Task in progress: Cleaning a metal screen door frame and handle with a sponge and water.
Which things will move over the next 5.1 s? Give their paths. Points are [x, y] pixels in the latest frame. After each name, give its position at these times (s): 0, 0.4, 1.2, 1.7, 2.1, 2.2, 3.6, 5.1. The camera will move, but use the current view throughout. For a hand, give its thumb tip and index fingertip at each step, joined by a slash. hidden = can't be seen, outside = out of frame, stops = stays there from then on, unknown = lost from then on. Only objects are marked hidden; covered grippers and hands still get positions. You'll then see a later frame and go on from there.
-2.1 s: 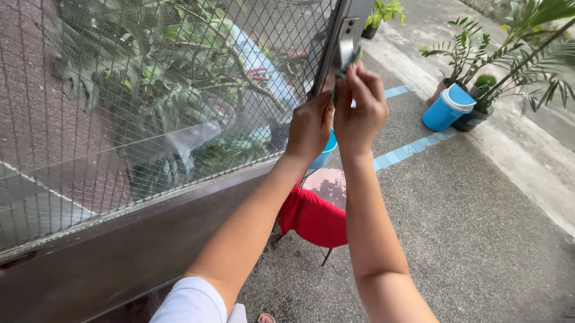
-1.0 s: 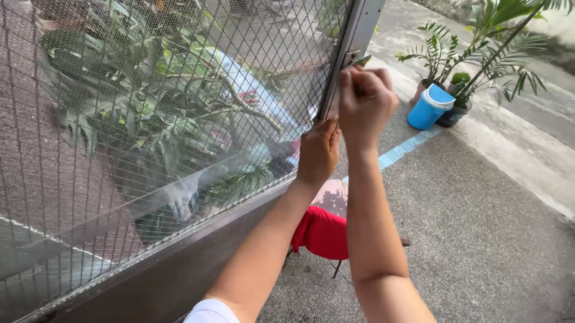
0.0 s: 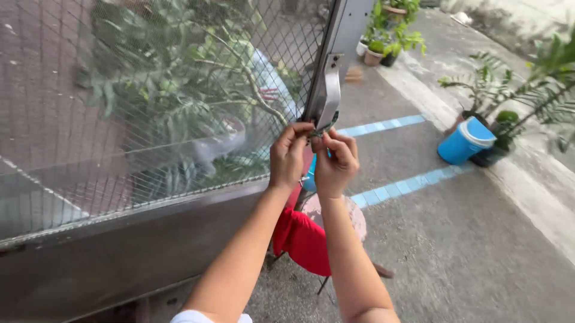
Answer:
green scouring sponge: [325, 127] [352, 105] [332, 134] [338, 121] [336, 114] [337, 108] outside [350, 21]
left hand: [304, 133]/[310, 126] [324, 136]/[322, 131] [330, 134]/[323, 133] [331, 133]/[324, 132] [321, 141]/[320, 131] [315, 147]/[314, 136] [332, 111]/[329, 110] [330, 117]/[325, 116]
right hand: [319, 135]/[324, 138] [354, 120]/[357, 114] [335, 132]/[339, 128] [334, 126]/[341, 121] [331, 121]/[341, 121] [336, 113]/[345, 115] outside [349, 11]/[379, 13]

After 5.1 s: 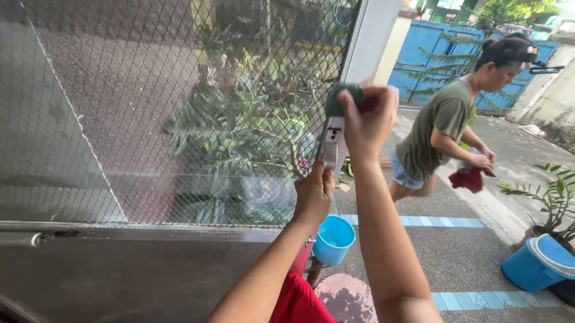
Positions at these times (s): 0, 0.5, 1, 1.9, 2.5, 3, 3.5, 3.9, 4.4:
green scouring sponge: [343, 98] outside [378, 10] [379, 36] outside outside [361, 45] [347, 101] [363, 3]
left hand: [331, 172]/[329, 171] [333, 172]/[330, 175] [332, 173]/[329, 176] [334, 173]/[333, 168] [336, 173]/[335, 172] [334, 173]/[333, 176] [334, 171]/[332, 171] [332, 172]/[332, 157] [333, 176]/[331, 177]
right hand: [343, 91]/[367, 94] outside unknown

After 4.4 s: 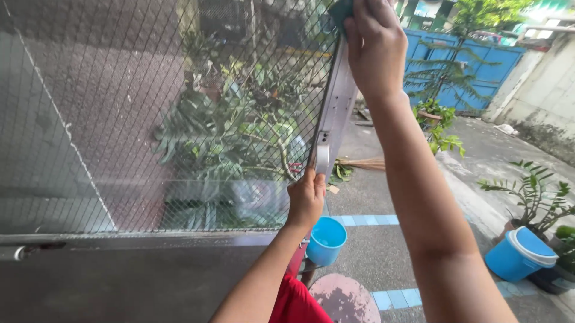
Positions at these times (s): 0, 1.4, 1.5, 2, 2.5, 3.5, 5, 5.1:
green scouring sponge: [341, 13] [321, 143] [324, 144] [311, 142] [315, 141] [310, 145] [307, 168] [307, 183]
left hand: [322, 176]/[320, 177] [318, 178]/[316, 171] [319, 180]/[316, 172] [319, 187]/[313, 170] [313, 182]/[311, 175] [309, 185]/[307, 182] [293, 203]/[295, 197] [294, 205]/[296, 198]
right hand: [352, 28]/[352, 5] [324, 147]/[324, 146] [325, 147]/[325, 147] [310, 143]/[318, 148] [318, 144]/[322, 149] [312, 139]/[321, 143] [313, 163]/[326, 169] [312, 178]/[325, 183]

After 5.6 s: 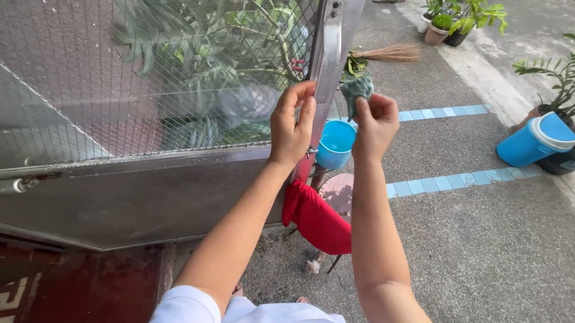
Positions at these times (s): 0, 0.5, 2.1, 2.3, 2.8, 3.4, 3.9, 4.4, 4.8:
green scouring sponge: [357, 92] [340, 76] hidden outside outside [347, 62] [334, 108] [334, 113] [327, 142]
left hand: [310, 97]/[312, 85] [321, 83]/[326, 89] [325, 91]/[324, 104] [323, 84]/[325, 97] [328, 58]/[329, 72] [328, 83]/[324, 82] [331, 87]/[323, 83] [319, 128]/[310, 106] [317, 148]/[308, 127]
right hand: [359, 100]/[368, 99] [338, 80]/[339, 67] unknown

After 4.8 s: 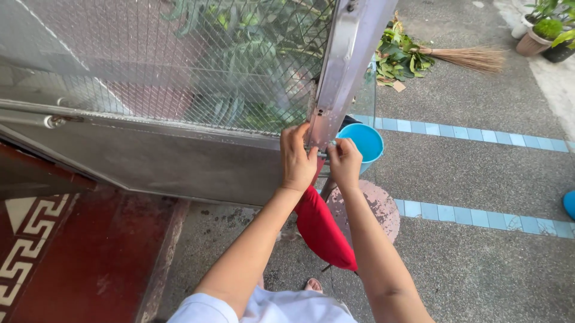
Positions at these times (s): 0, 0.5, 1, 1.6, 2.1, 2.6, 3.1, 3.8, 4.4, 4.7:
green scouring sponge: [333, 144] [350, 102] [331, 144] [335, 129] [365, 54] [341, 117] [353, 95] [353, 73] [355, 76] [366, 56]
right hand: [331, 143]/[335, 141] [347, 103]/[350, 103] [329, 145]/[332, 145] [334, 128]/[338, 127] [367, 53]/[367, 56] [341, 114]/[345, 115] [352, 96]/[354, 100] [341, 70]/[361, 73] [344, 74]/[361, 75] [353, 52]/[369, 58]

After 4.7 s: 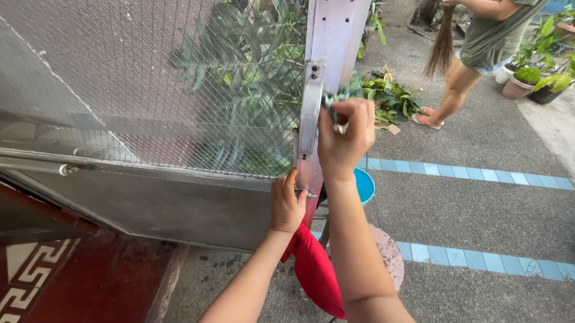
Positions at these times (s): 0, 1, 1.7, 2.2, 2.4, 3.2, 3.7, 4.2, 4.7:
green scouring sponge: [334, 109] [327, 122] [336, 103] [330, 133] [335, 100] [332, 119] [329, 169] [364, 175] [362, 151]
left hand: [306, 194]/[294, 172] [306, 195]/[294, 172] [306, 194]/[295, 172] [306, 194]/[295, 172] [306, 195]/[296, 173] [308, 195]/[296, 173] [307, 196]/[295, 173] [347, 212]/[353, 200] [339, 211]/[335, 202]
right hand: [324, 107]/[337, 111] [318, 124]/[333, 127] [325, 108]/[340, 112] [320, 134]/[335, 137] [325, 104]/[340, 108] [323, 124]/[339, 126] [335, 166]/[343, 167] [367, 176]/[365, 167] [341, 195]/[342, 194]

